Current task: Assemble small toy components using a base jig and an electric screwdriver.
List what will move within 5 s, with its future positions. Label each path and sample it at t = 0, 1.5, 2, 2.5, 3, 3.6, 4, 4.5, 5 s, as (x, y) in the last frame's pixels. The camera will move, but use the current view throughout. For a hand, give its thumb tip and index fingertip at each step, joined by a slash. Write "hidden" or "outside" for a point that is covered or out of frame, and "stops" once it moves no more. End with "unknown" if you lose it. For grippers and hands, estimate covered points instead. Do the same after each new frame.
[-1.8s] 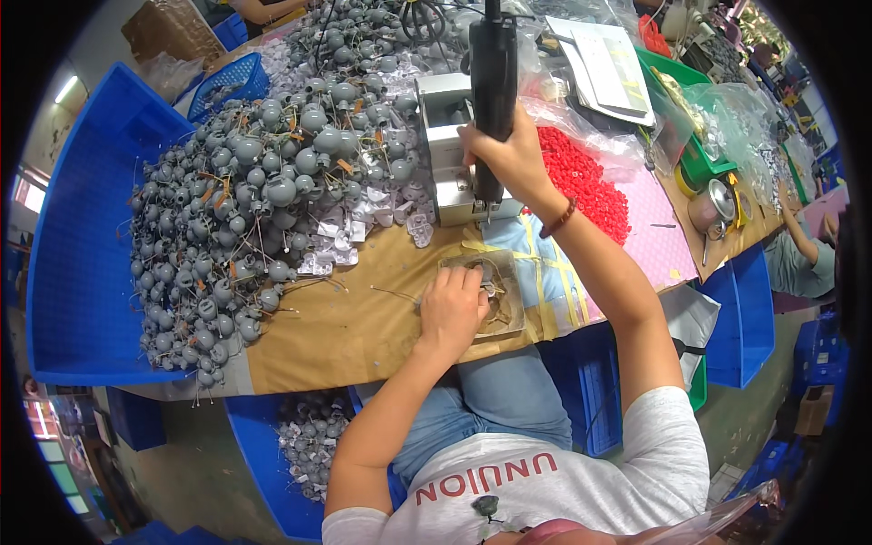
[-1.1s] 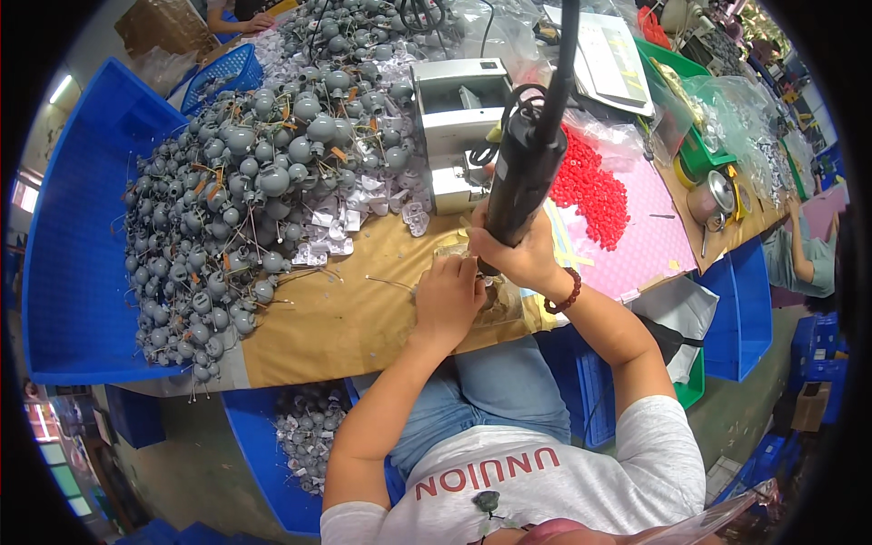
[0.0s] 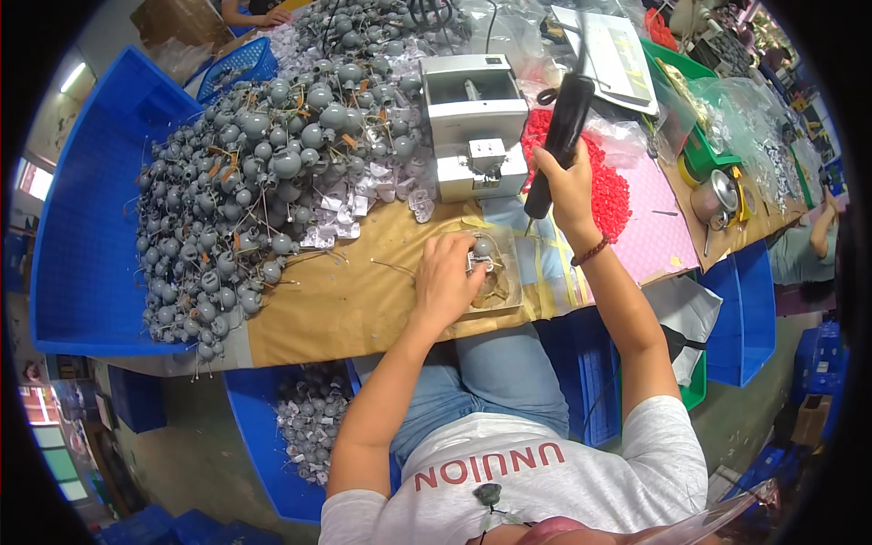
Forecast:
black electric screwdriver: (560, 143) (536, 145) stops
small white plastic plate: (421, 207) (421, 207) (423, 218) (486, 273) (478, 262) (483, 261) (476, 266) hidden hidden
grey ball toy with wires: hidden hidden hidden hidden hidden (254, 264) (346, 266) (357, 292) (398, 276)
grey ball toy with wires: hidden hidden hidden hidden hidden hidden (289, 301) (307, 296) (307, 296)
left hand: (480, 267)/(472, 244) (396, 391)/(404, 366) (417, 223)/(426, 214) (476, 290)/(483, 258) (388, 282)/(377, 256) (266, 249)/(257, 251) (345, 249)/(340, 243) (352, 265)/(346, 247) (385, 291)/(377, 270)
right hand: (535, 155)/(550, 137) (582, 215)/(578, 208) (578, 213)/(573, 206) (513, 267)/(513, 257) (491, 277)/(484, 266) (505, 258)/(500, 234) (476, 270)/(467, 256) (361, 262)/(354, 249) (416, 245)/(411, 236)

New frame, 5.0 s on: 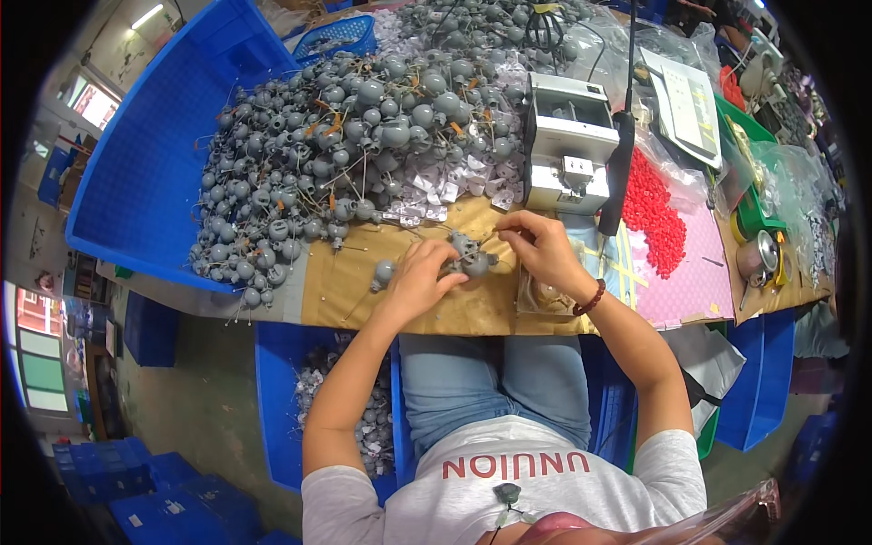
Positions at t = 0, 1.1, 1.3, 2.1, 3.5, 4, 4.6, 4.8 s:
grey ball toy with wires: (474, 263) (431, 185) (442, 215) (457, 247) (527, 305) (535, 279) (598, 268) (589, 250)
grey ball toy with wires: (459, 244) hidden hidden (466, 202) stops
left hand: (456, 276)/(453, 254) (416, 237)/(420, 227) (422, 221)/(423, 210) (413, 231)/(408, 218) (540, 315)/(539, 290) (536, 294)/(543, 267) stops
right hand: (500, 237)/(497, 229) (470, 175)/(465, 171) (464, 199)/(462, 196) (472, 221)/(466, 219) (558, 286)/(552, 270) (563, 300)/(553, 279) (588, 276)/(595, 261) (587, 261)/(588, 237)

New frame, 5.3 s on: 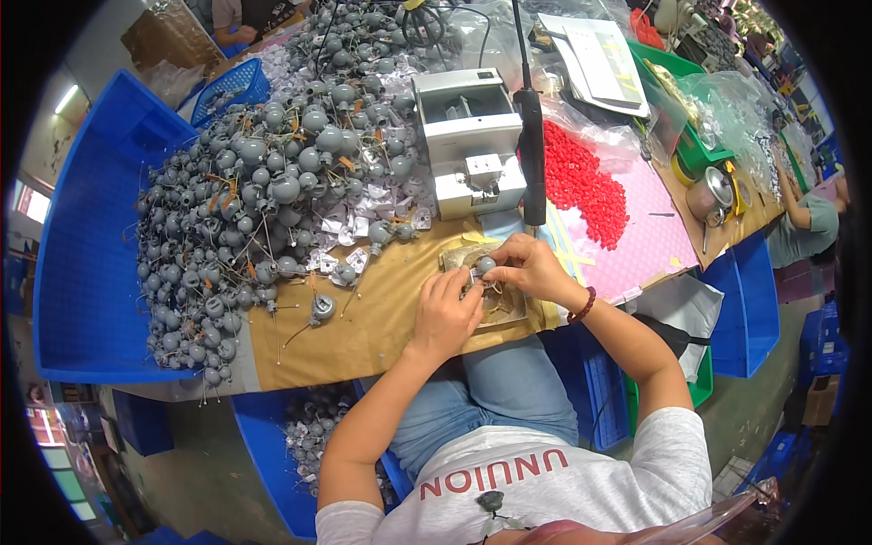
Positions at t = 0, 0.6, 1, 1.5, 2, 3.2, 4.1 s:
black electric screwdriver: (531, 157) (531, 157) (558, 135) (500, 84) (505, 174) (511, 246) (530, 156)
left hand: (476, 303)/(478, 284) (479, 286)/(477, 262) (479, 286)/(478, 264) (480, 287)/(477, 264) (480, 287)/(474, 270) (483, 279)/(477, 262) (481, 287)/(475, 264)
right hand: (488, 277)/(493, 264) (513, 217)/(521, 194) (529, 157)/(559, 128) (458, 110)/(476, 81) (465, 216)/(481, 187) (466, 285)/(467, 236) (539, 189)/(543, 170)

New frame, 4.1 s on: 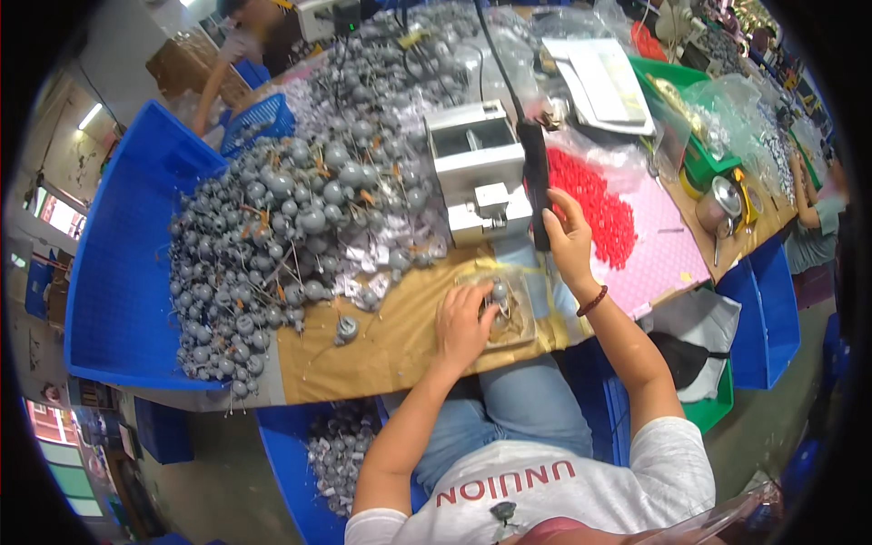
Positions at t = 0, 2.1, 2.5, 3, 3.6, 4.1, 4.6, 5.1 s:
grey ball toy with wires: (401, 259) (401, 259) (401, 259) (401, 259) (401, 259) (403, 273) (474, 376) (491, 424)
small white plastic plate: hidden (382, 285) (380, 287) (497, 315) (494, 301) stops
left hand: (493, 310)/(487, 288) (377, 294)/(375, 277) (385, 294)/(378, 278) (497, 327)/(493, 303) (464, 293)/(446, 261) (414, 281)/(401, 256) (459, 347)/(456, 328) (485, 421)/(491, 406)
right hand: (545, 215)/(549, 197) (592, 224)/(591, 221) (588, 224)/(589, 223) (579, 232)/(582, 229) (581, 231)/(581, 227) (502, 307)/(501, 301) stops

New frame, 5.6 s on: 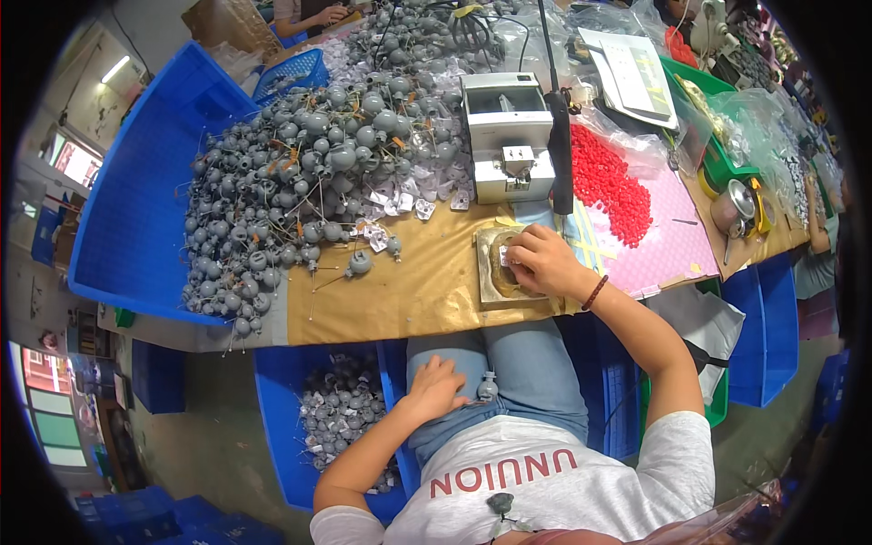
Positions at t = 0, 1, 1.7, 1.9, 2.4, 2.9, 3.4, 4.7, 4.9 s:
grey ball toy with wires: (488, 390) (483, 379) (484, 299) (487, 283) (492, 274) (484, 259) hidden (515, 246) (512, 246)
left hand: (457, 401)/(460, 383) (483, 391)/(485, 366) (496, 312)/(478, 286) (495, 294)/(481, 270) (500, 284)/(490, 257) (491, 268)/(493, 240) (498, 272)/(507, 253) (501, 283)/(505, 266) (502, 281)/(504, 266)
right hand: (515, 267)/(514, 261) (505, 291)/(504, 271) (518, 291)/(507, 278) (521, 277)/(509, 259) (525, 274)/(509, 256) (529, 278)/(512, 259) (535, 270)/(515, 255) (520, 257)/(514, 231) (515, 258)/(513, 235)

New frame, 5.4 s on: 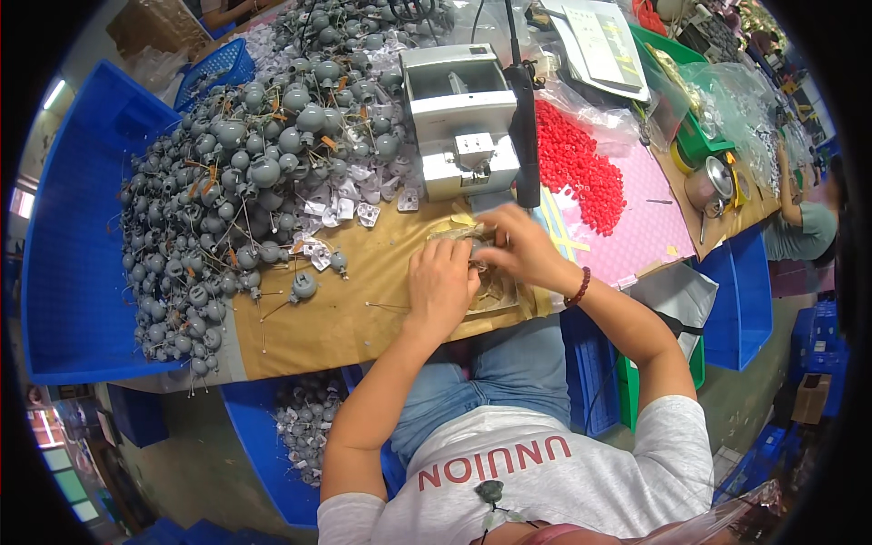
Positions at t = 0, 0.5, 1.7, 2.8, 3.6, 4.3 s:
black electric screwdriver: (523, 136) (549, 122) (518, 163) (520, 230) (533, 140) (523, 135)
right hand: (486, 247)/(487, 214) (525, 140)/(557, 108) (465, 206)/(480, 138) (457, 278)/(456, 235) (542, 168)/(547, 152) (468, 222)/(464, 222)

